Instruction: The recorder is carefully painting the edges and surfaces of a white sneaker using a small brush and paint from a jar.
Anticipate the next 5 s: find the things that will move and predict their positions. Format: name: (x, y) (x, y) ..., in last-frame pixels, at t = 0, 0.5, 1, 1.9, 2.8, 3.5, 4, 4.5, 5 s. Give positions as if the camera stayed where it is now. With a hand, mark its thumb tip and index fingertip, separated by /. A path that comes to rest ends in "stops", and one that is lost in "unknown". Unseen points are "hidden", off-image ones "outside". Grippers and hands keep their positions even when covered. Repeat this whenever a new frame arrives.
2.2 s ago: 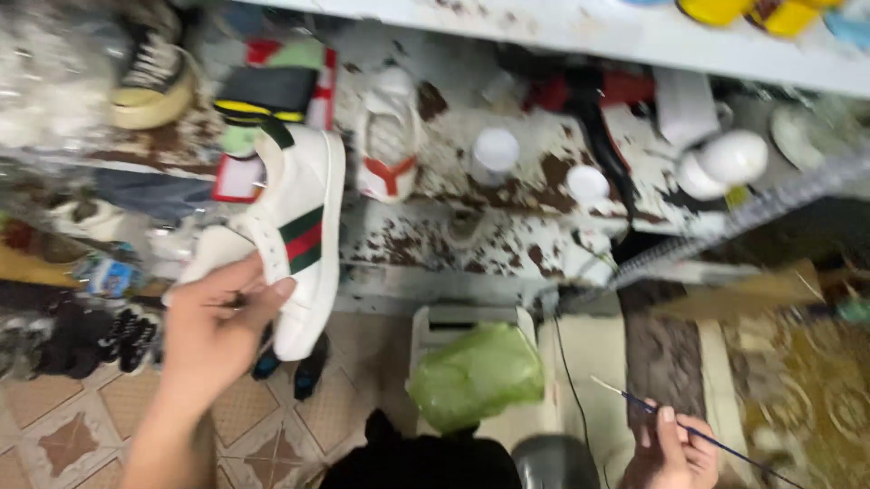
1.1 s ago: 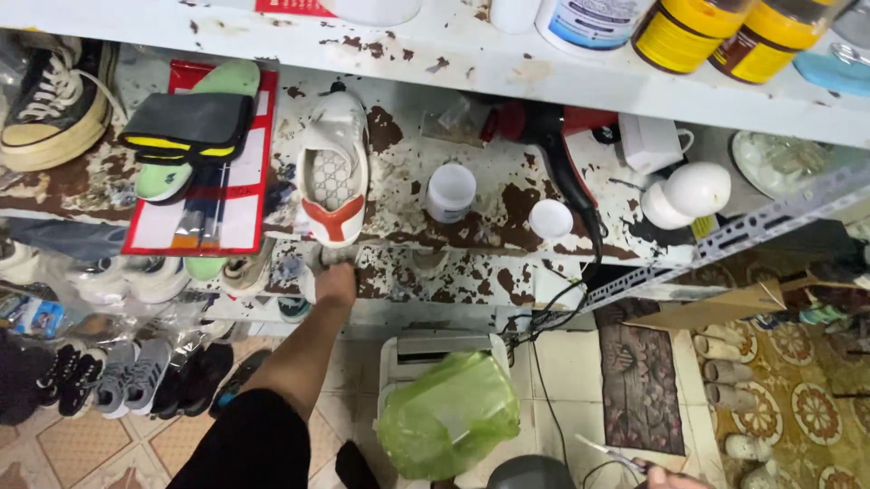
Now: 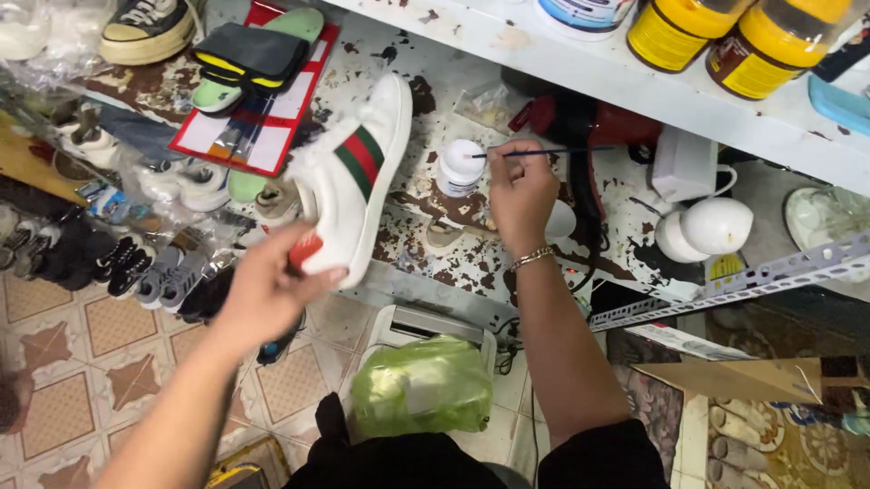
white sneaker with red heel tab: (353, 177) (353, 251) (393, 270) (397, 299) (393, 303) (329, 309) (320, 316) (381, 305) (396, 320)
thin blue paintbrush: (546, 152) (604, 198) (523, 349) (520, 362) (532, 361) (581, 176) (591, 182) (529, 329) (525, 373)
left hand: (342, 274)/(331, 242) (324, 323)/(320, 321) (340, 333)/(338, 351) (331, 376)/(333, 386) (323, 380)/(326, 386) (278, 378)/(277, 392) (284, 373)/(268, 416) (328, 361)/(301, 406) (334, 388)/(303, 433)
right hand: (492, 154)/(498, 154) (568, 184)/(579, 189) (500, 342)/(512, 345) (496, 359)/(507, 362) (511, 357)/(517, 366) (555, 164)/(570, 169) (576, 162)/(580, 170) (520, 320)/(531, 325) (515, 361)/(537, 365)

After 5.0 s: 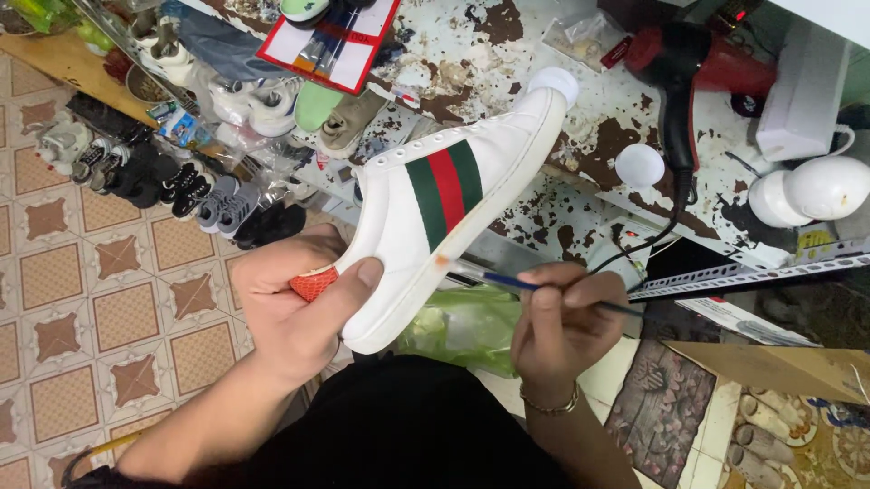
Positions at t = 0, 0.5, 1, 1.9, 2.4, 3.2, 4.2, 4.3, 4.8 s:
white sneaker with red heel tab: (443, 204) (440, 207) (441, 216) (443, 221) (437, 222) (408, 224) (386, 212) (395, 213) (413, 237)
thin blue paintbrush: (564, 295) (569, 298) (616, 271) (608, 322) (639, 290) (636, 239) (658, 126) (652, 161) (665, 232)
left hand: (370, 270)/(336, 307) (363, 277)/(341, 306) (366, 282)/(343, 308) (367, 288)/(337, 313) (357, 289)/(333, 315) (335, 277)/(306, 315) (321, 262)/(306, 295) (330, 262)/(311, 295) (331, 296)/(318, 315)
right hand: (555, 281)/(579, 289) (547, 285)/(572, 296) (592, 267)/(610, 278) (572, 290)/(603, 295) (584, 275)/(615, 283) (621, 227)/(638, 246) (634, 108)/(633, 116) (635, 144)/(631, 155) (646, 218)/(656, 225)

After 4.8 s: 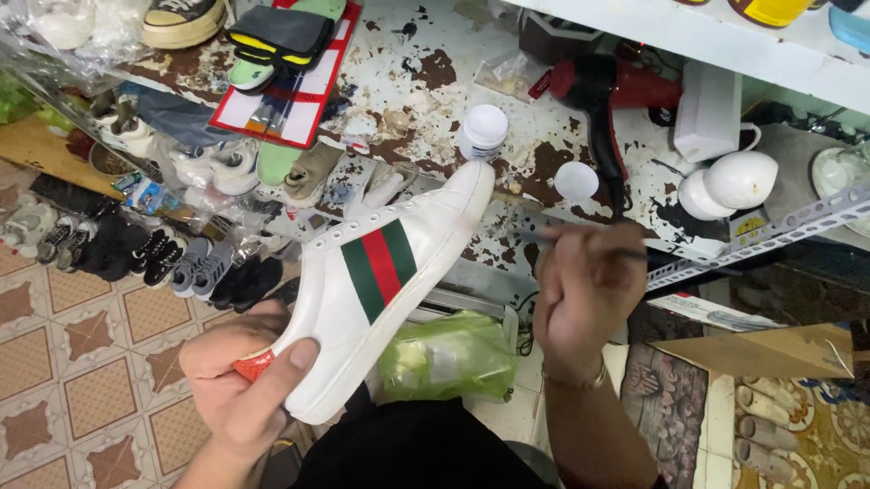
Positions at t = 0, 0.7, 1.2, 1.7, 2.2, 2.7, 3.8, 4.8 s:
white sneaker with red heel tab: (378, 281) (360, 289) (354, 304) (333, 287) (320, 296) (352, 271) (367, 290) (368, 284)
thin blue paintbrush: (598, 247) (601, 232) (600, 232) (590, 138) (580, 130) (574, 194) (589, 241) (570, 331)
left hand: (305, 348)/(294, 368) (277, 362)/(267, 378) (270, 375)/(255, 395) (274, 344)/(265, 368) (271, 335)/(268, 356) (290, 332)/(284, 355) (300, 369)/(281, 397) (310, 353)/(297, 373)
right hand: (580, 237)/(590, 242) (579, 231)/(596, 237) (575, 222)/(587, 231) (564, 123)/(574, 127) (534, 121)/(547, 123) (559, 180)/(559, 198) (558, 236)/(572, 242) (509, 306)/(547, 312)

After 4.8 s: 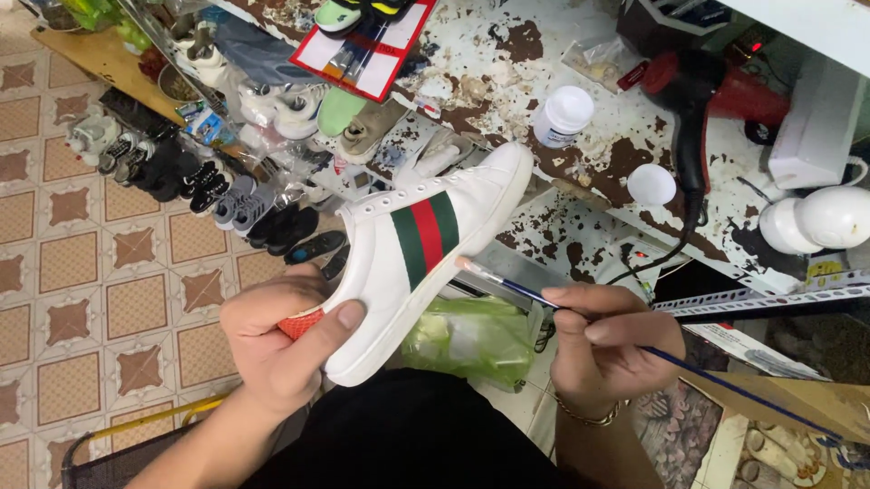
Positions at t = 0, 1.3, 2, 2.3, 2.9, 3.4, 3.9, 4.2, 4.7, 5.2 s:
white sneaker with red heel tab: (424, 251) (357, 262) (334, 250) (383, 243) (396, 266) (383, 270) (382, 273) (381, 273) (375, 275) (347, 264)
thin blue paintbrush: (632, 344) (672, 128) (669, 143) (566, 220) (596, 240) (585, 263) (580, 273) (581, 296) (580, 275) (668, 145)
left hand: (354, 309)/(339, 327) (349, 287)/(353, 255) (352, 267)/(339, 231) (379, 253)/(375, 216) (394, 294)/(393, 244) (383, 302)/(382, 253) (379, 306)/(379, 259) (378, 304)/(378, 254) (372, 300)/(374, 254) (356, 314)/(350, 283)
right hand: (568, 304)/(609, 318) (634, 115)/(652, 119) (650, 120)/(651, 129) (564, 212)/(568, 220) (557, 244)/(573, 249) (546, 251)/(568, 261) (534, 273)/(560, 278) (523, 299)/(546, 298) (539, 271)/(570, 274) (643, 129)/(662, 135)

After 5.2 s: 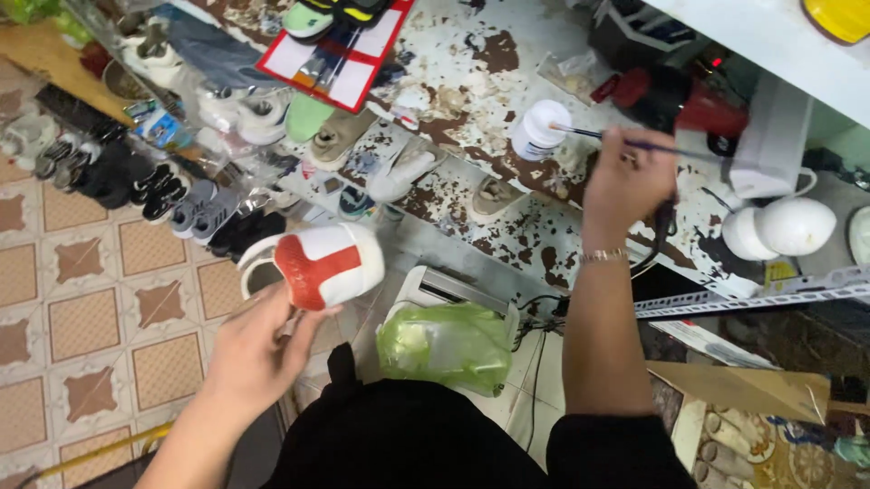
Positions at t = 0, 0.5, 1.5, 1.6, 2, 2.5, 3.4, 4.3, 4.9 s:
white sneaker with red heel tab: (321, 266) (291, 250) (404, 273) (405, 275) (392, 283) (383, 285) (275, 193) (415, 244) (416, 259)
thin blue paintbrush: (636, 144) (652, 139) (591, 279) (612, 272) (603, 274) (589, 276) (633, 136) (555, 235) (562, 272)
left hand: (332, 318)/(325, 286) (301, 264)/(279, 239) (422, 224)/(437, 206) (420, 226)/(438, 205) (402, 226)/(421, 205) (388, 232)/(407, 212) (280, 237)/(262, 217) (400, 213)/(409, 178) (403, 231)/(412, 194)
right hand: (613, 128)/(631, 134) (613, 121)/(623, 125) (557, 266)/(580, 273) (565, 258)/(587, 267) (554, 267)/(578, 275) (537, 266)/(562, 274) (589, 119)/(601, 125) (535, 231)/(544, 240) (540, 268)/(552, 269)

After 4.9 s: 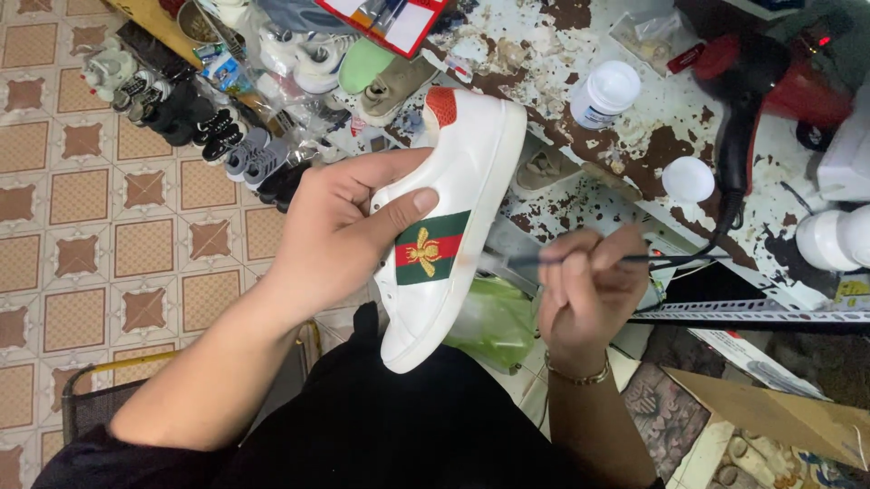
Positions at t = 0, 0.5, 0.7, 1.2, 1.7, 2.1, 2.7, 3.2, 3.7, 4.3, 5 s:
white sneaker with red heel tab: (443, 228) (435, 229) (431, 234) (399, 212) (329, 206) (325, 188) (402, 189) (404, 205) (406, 212) (392, 215) (315, 216)
thin blue paintbrush: (605, 259) (590, 278) (602, 255) (548, 274) (705, 106) (721, 109) (574, 237) (558, 265) (580, 253) (564, 285) (703, 99)
left hand: (432, 197)/(446, 157) (422, 200)/(437, 160) (419, 201)/(433, 161) (384, 189)/(394, 153) (329, 233)/(333, 222) (309, 196)/(302, 179) (391, 160)/(388, 133) (394, 175)/(395, 147) (396, 188)/(393, 161) (383, 195)/(381, 169) (338, 241)/(334, 232)
right hand: (580, 252)/(594, 254) (557, 272)/(582, 273) (573, 253)/(591, 257) (534, 268)/(557, 267) (664, 91)/(680, 101) (689, 87)/(698, 96) (565, 225)/(577, 227) (544, 258)/(561, 268) (543, 262)/(565, 266) (535, 283)/(553, 276) (670, 91)/(692, 96)

